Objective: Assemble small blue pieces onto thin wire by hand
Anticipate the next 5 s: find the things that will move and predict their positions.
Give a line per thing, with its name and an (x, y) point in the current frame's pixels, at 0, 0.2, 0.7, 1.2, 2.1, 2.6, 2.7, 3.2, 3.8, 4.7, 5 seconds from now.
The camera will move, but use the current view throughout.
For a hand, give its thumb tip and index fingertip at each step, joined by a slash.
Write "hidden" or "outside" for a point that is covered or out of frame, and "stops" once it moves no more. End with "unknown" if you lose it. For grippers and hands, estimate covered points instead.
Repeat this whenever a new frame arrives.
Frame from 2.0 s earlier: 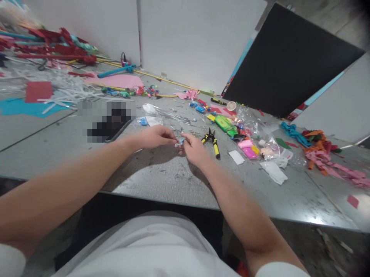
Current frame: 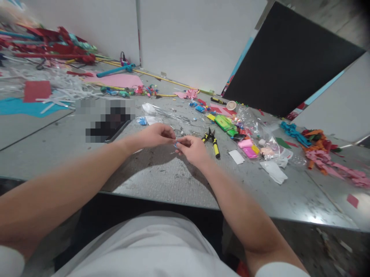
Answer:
right hand: (175, 144)/(175, 143) (173, 149)/(172, 141) (174, 145)/(177, 148) (173, 145)/(175, 150) (176, 144)/(175, 145) (173, 146)/(181, 149) (175, 146)/(181, 149) (173, 146)/(175, 150) (172, 148)/(182, 150) (171, 148)/(181, 153) (173, 147)/(184, 150)

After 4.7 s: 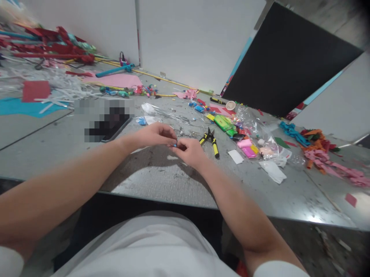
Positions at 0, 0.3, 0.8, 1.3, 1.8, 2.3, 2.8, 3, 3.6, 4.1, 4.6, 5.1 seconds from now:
right hand: (170, 148)/(180, 153) (173, 146)/(183, 150) (173, 146)/(177, 152) (172, 144)/(181, 147) (173, 145)/(177, 148) (171, 142)/(179, 145) (171, 145)/(176, 143) (175, 143)/(176, 145) (178, 140)/(182, 146) (172, 145)/(176, 145) (179, 141)/(180, 142) (176, 140)/(176, 143)

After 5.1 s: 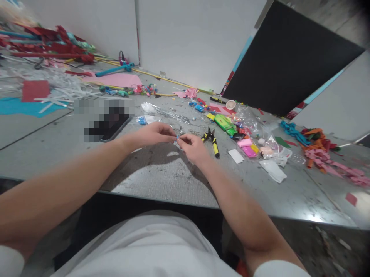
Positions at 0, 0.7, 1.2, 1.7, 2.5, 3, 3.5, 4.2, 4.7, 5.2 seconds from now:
left hand: (176, 142)/(175, 141) (174, 145)/(172, 139) (173, 144)/(175, 143) (175, 145)/(173, 143) (175, 144)/(175, 139) (175, 142)/(175, 144) (177, 145)/(178, 142) (179, 149)/(177, 139) (179, 147)/(179, 137) (178, 141)/(175, 133)
right hand: (176, 139)/(176, 142) (177, 141)/(175, 141) (178, 138)/(177, 139) (175, 142)/(178, 142) (175, 141)/(176, 145) (170, 147)/(177, 148) (176, 145)/(175, 136) (173, 149)/(170, 143) (176, 146)/(171, 145) (176, 142)/(175, 142)

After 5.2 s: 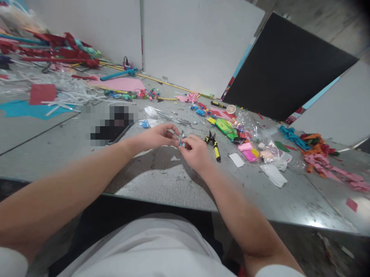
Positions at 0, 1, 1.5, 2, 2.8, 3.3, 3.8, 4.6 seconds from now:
small blue craft piece on thin wire: (182, 144) (179, 146) (179, 149) (179, 148) (179, 145) (189, 139) (184, 141) (179, 143)
left hand: (181, 145)/(178, 137) (180, 150)/(175, 147) (180, 154)/(179, 152) (180, 151)/(178, 150) (179, 148)/(182, 143) (165, 131)/(164, 132) (165, 137)/(167, 138) (180, 146)/(179, 145)
right hand: (179, 145)/(178, 146) (173, 152)/(174, 147) (177, 150)/(174, 153) (178, 150)/(176, 148) (177, 147)/(178, 140) (190, 139)/(185, 135) (181, 140)/(181, 138) (174, 144)/(176, 143)

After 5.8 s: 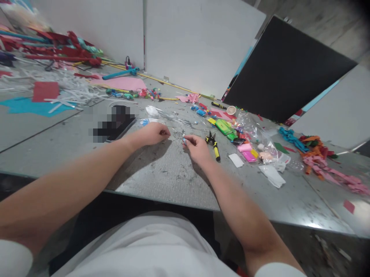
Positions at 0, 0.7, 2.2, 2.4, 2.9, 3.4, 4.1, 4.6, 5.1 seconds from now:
left hand: (168, 137)/(168, 138) (170, 142)/(172, 142) (179, 139)/(175, 144) (179, 139)/(175, 144) (179, 146)/(176, 148) (178, 142)/(175, 144) (178, 148)/(179, 150) (179, 144)/(177, 146) (180, 146)/(178, 143)
right hand: (183, 139)/(183, 138) (179, 139)/(181, 139) (174, 145)/(174, 142) (174, 144)/(174, 142) (175, 143)/(180, 147) (178, 138)/(179, 145) (175, 141)/(178, 146) (174, 148)/(174, 141) (176, 141)/(178, 145)

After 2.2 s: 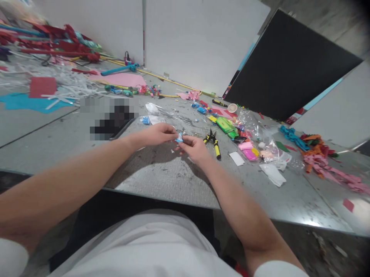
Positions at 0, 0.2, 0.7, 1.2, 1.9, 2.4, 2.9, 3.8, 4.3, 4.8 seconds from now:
left hand: (179, 137)/(175, 142) (179, 137)/(175, 142) (179, 144)/(176, 146) (178, 140)/(175, 142) (178, 146)/(179, 148) (179, 142)/(177, 144) (180, 144)/(178, 141) (180, 138)/(177, 139) (180, 145)/(181, 142) (182, 141)/(179, 137)
right hand: (174, 142)/(174, 140) (174, 142)/(175, 140) (175, 141)/(180, 145) (178, 136)/(179, 143) (175, 138)/(179, 144) (174, 146)/(174, 139) (176, 139)/(178, 143) (174, 143)/(178, 145) (178, 137)/(181, 142) (177, 141)/(175, 142)

